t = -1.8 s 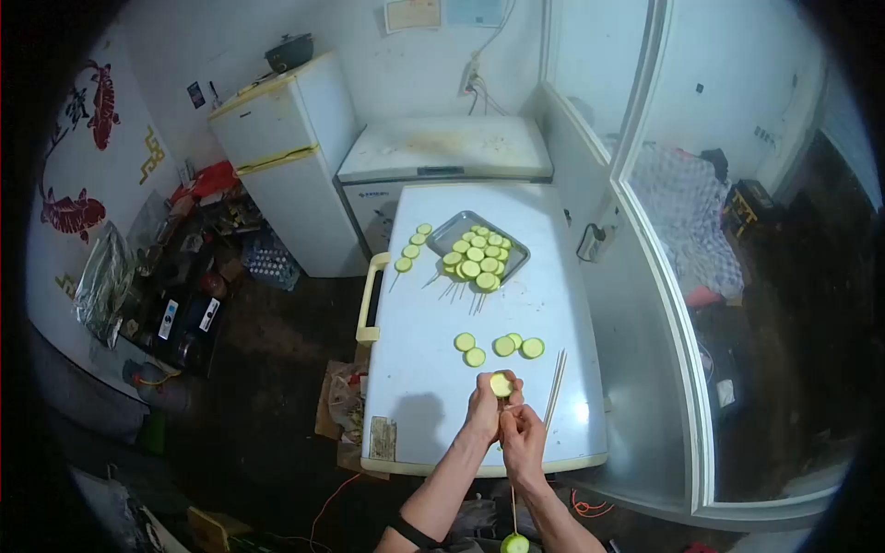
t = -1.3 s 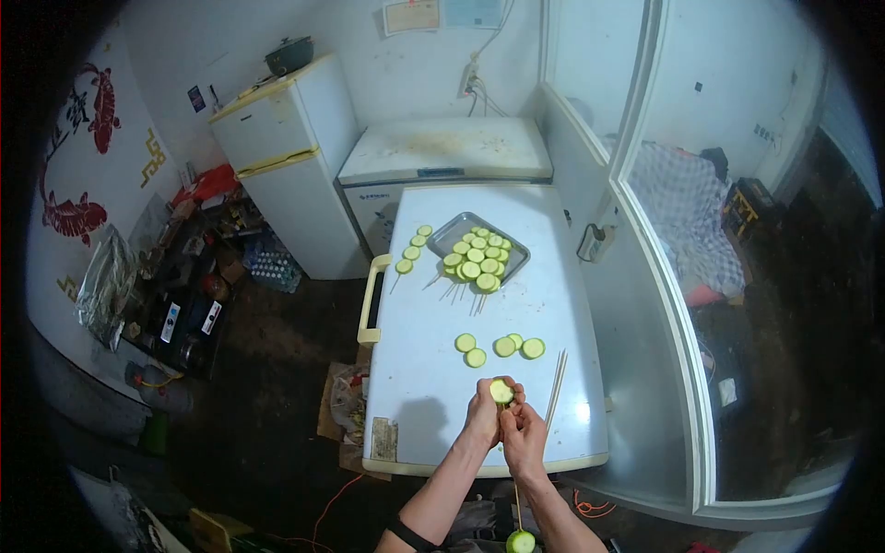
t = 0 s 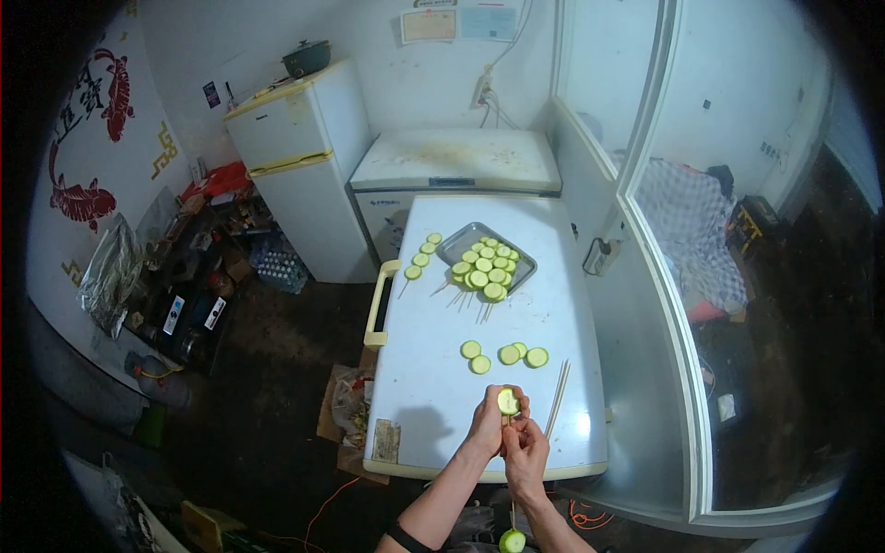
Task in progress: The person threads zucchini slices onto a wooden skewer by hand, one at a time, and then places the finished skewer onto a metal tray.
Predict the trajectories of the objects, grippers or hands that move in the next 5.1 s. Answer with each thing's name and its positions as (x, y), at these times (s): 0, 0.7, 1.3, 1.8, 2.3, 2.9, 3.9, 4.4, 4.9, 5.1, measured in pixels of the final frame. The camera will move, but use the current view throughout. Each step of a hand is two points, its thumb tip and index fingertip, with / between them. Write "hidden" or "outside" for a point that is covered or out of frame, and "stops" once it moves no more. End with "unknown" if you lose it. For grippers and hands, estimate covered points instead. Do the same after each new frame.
wooden skewer: (513, 498) (510, 497) (501, 469) (491, 466) (511, 444) (518, 460) (565, 498) (563, 490) (568, 492) (576, 491)
zucchini slice: (513, 542) (506, 541) (497, 515) (475, 520) (498, 505) (512, 523) (539, 537) (540, 533) (547, 538) (559, 533)
zucchini slice: (507, 402) (513, 409) (505, 420) (502, 432) (506, 472) (515, 499) (554, 517) (550, 513) (556, 517) (567, 514)
left hand: (503, 386)/(518, 396) (506, 393)/(522, 404) (498, 408)/(518, 419) (495, 416)/(512, 424) (502, 459)/(523, 469) (507, 474)/(523, 483) (530, 454)/(532, 431) (529, 446)/(528, 426) (510, 378)/(504, 358) (521, 364)/(514, 342)
right hand: (508, 427)/(507, 431) (510, 428)/(507, 434) (499, 442)/(498, 449) (508, 397)/(507, 408) (524, 379)/(519, 389) (521, 399)/(521, 411) (593, 451)/(588, 449) (580, 446)/(576, 446) (583, 451)/(579, 456) (590, 448)/(586, 452)

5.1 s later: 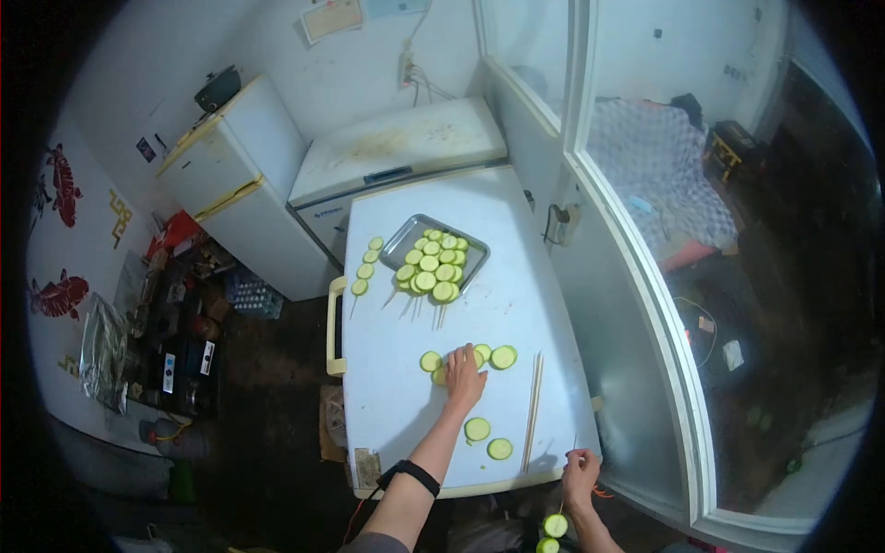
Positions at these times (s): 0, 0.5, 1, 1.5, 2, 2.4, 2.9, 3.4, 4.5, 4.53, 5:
wooden skewer: (563, 500) (559, 479) (481, 495) (473, 514) (466, 522) (463, 518) (460, 520) (462, 520) (466, 514) (466, 514) (456, 517)
zucchini slice: (549, 546) (550, 528) (491, 549) outside outside outside outside outside outside outside outside
zucchini slice: (556, 525) (555, 504) (487, 525) (478, 539) (472, 551) (470, 550) (467, 549) (470, 549) (474, 538) (473, 535) (462, 538)
zucchini slice: (473, 359) (441, 400) (441, 426) (445, 424) (449, 420) (442, 422) (437, 421) (444, 424) stops
left hand: (483, 370)/(470, 349) (451, 389)/(446, 393) (422, 416)/(447, 413) (425, 415)/(452, 417) (436, 411)/(455, 417) (431, 414)/(448, 420) (427, 415)/(441, 418) (434, 416)/(449, 421) (433, 420)/(450, 424) stops
right hand: (573, 453)/(570, 457) (564, 425)/(562, 431) (467, 438)/(469, 444) (461, 452)/(459, 457) (450, 465)/(451, 473) (446, 463)/(447, 472) (441, 463)/(443, 471) (445, 463)/(446, 469) (446, 457)/(450, 461) (445, 458)/(449, 461) (439, 462)/(442, 463)

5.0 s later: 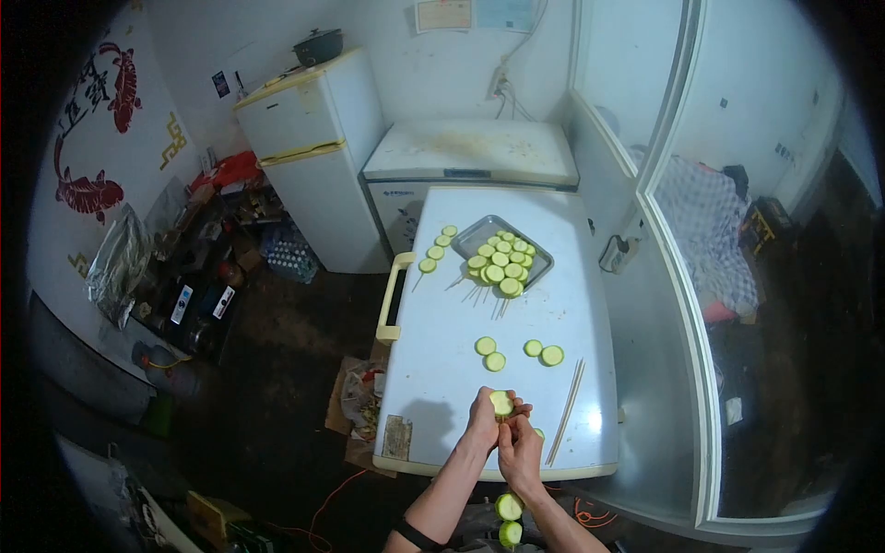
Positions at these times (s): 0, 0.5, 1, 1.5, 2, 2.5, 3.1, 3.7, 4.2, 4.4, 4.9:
wooden skewer: (507, 484) (508, 477) (505, 469) (512, 477) (523, 469) (571, 472) (582, 467) (529, 452) (486, 464) stops
zucchini slice: (510, 532) (509, 527) (502, 523) (507, 529) (511, 534) (556, 530) (574, 527) (527, 526) (492, 533) stops
zucchini slice: (509, 506) (509, 502) (504, 498) (510, 504) (515, 510) (559, 513) (575, 506) (527, 500) (489, 508) stops
zucchini slice: (501, 404) (505, 405) (507, 421) (514, 455) (521, 481) (566, 488) (579, 482) (529, 469) (487, 478) stops
zucchini slice: (552, 355) (552, 355) (552, 355) (552, 355) (552, 355) (552, 355) (559, 354) (500, 377) (478, 380) stops
left hand: (495, 393)/(510, 396) (496, 391)/(515, 400) (501, 409)/(523, 419) (510, 440)/(529, 451) (519, 459)/(542, 477) (549, 371)/(549, 348) (558, 362)/(559, 347) (484, 362)/(510, 359) (467, 366)/(493, 370) (464, 366)/(492, 371) (466, 368)/(484, 372)
right hand: (504, 426)/(505, 429) (507, 429)/(507, 435) (514, 440)/(514, 447) (513, 399)/(513, 408) (530, 419)/(524, 428) (578, 435)/(576, 439) (587, 432)/(584, 437) (530, 403)/(529, 411) (482, 416)/(482, 423) stops

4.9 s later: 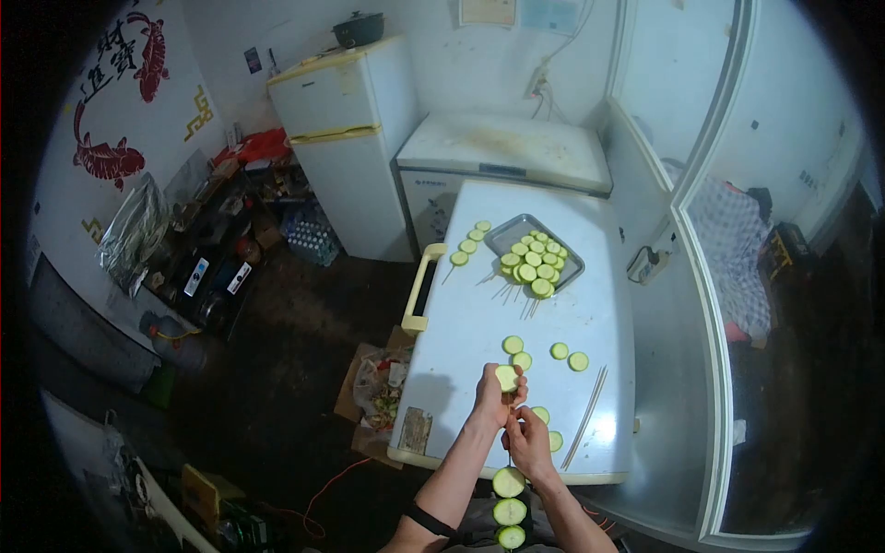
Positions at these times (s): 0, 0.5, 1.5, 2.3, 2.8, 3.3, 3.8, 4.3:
zucchini slice: (506, 377) (511, 379) (515, 387) (518, 393) (520, 395) (523, 398) stops
left hand: (500, 365)/(518, 371) (507, 366)/(523, 373) (510, 373)/(526, 380) (510, 380)/(529, 387) (514, 379)/(532, 389) (520, 381)/(535, 393) (516, 383)/(533, 395) (520, 389)/(539, 401)
right hand: (511, 415)/(508, 424) (515, 414)/(513, 423) (516, 414)/(515, 424) (516, 422)/(518, 431) (519, 422)/(519, 431) (522, 421)/(519, 430) (520, 436)/(520, 444) (519, 446)/(520, 449)

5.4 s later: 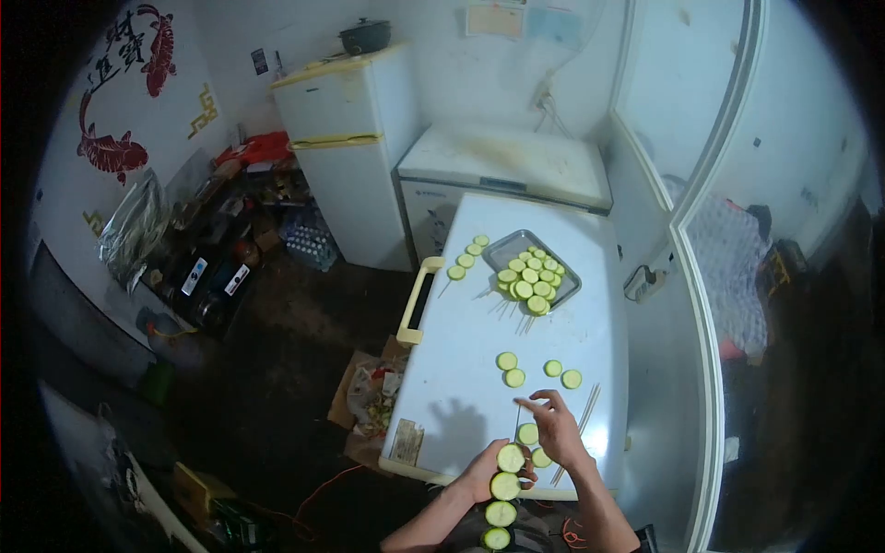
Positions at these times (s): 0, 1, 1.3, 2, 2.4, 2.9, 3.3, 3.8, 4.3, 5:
wooden skewer: (507, 473) hidden hidden (537, 287) stops
zucchini slice: (496, 538) hidden hidden (548, 258) stops
zucchini slice: (501, 514) hidden hidden (544, 269) stops
zucchini slice: (505, 487) hidden hidden (540, 281) stops
zucchini slice: (510, 458) hidden hidden (535, 295) stops
small zucchini slice: (553, 368) (553, 368) (553, 368) (553, 368) (553, 368) (553, 368) (553, 368) (551, 366) (511, 406) (485, 402)
wooden skewer: hidden hidden hidden (580, 430) (580, 426) (585, 425) (628, 441) (638, 473) (567, 471) (497, 514)

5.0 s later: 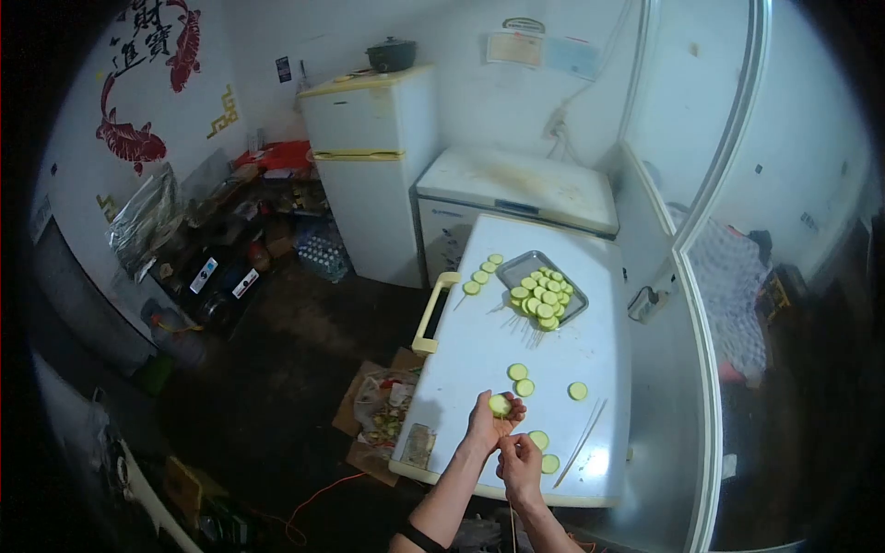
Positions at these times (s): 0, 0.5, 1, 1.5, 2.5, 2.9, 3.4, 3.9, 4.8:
small zucchini slice: (499, 405) (506, 402) (507, 402) (510, 404) (523, 408) (526, 409) (524, 414) (516, 410) (515, 417)
wooden skewer: (512, 509) (514, 507) (515, 507) (516, 505) (521, 501) (518, 502) (516, 502) (512, 486) (514, 401)
left hand: (489, 391)/(510, 397) (500, 391)/(517, 396) (502, 391)/(517, 396) (507, 392)/(520, 398) (523, 394)/(535, 402) (524, 397)/(538, 406) (523, 404)/(537, 411) (509, 396)/(527, 405) (507, 399)/(527, 409)
right hand: (503, 439)/(502, 447) (511, 437)/(510, 445) (511, 437)/(511, 445) (514, 434)/(512, 442) (525, 429)/(520, 437) (527, 429)/(523, 436) (527, 429)/(525, 435) (512, 440)/(511, 448) (515, 441)/(512, 448)

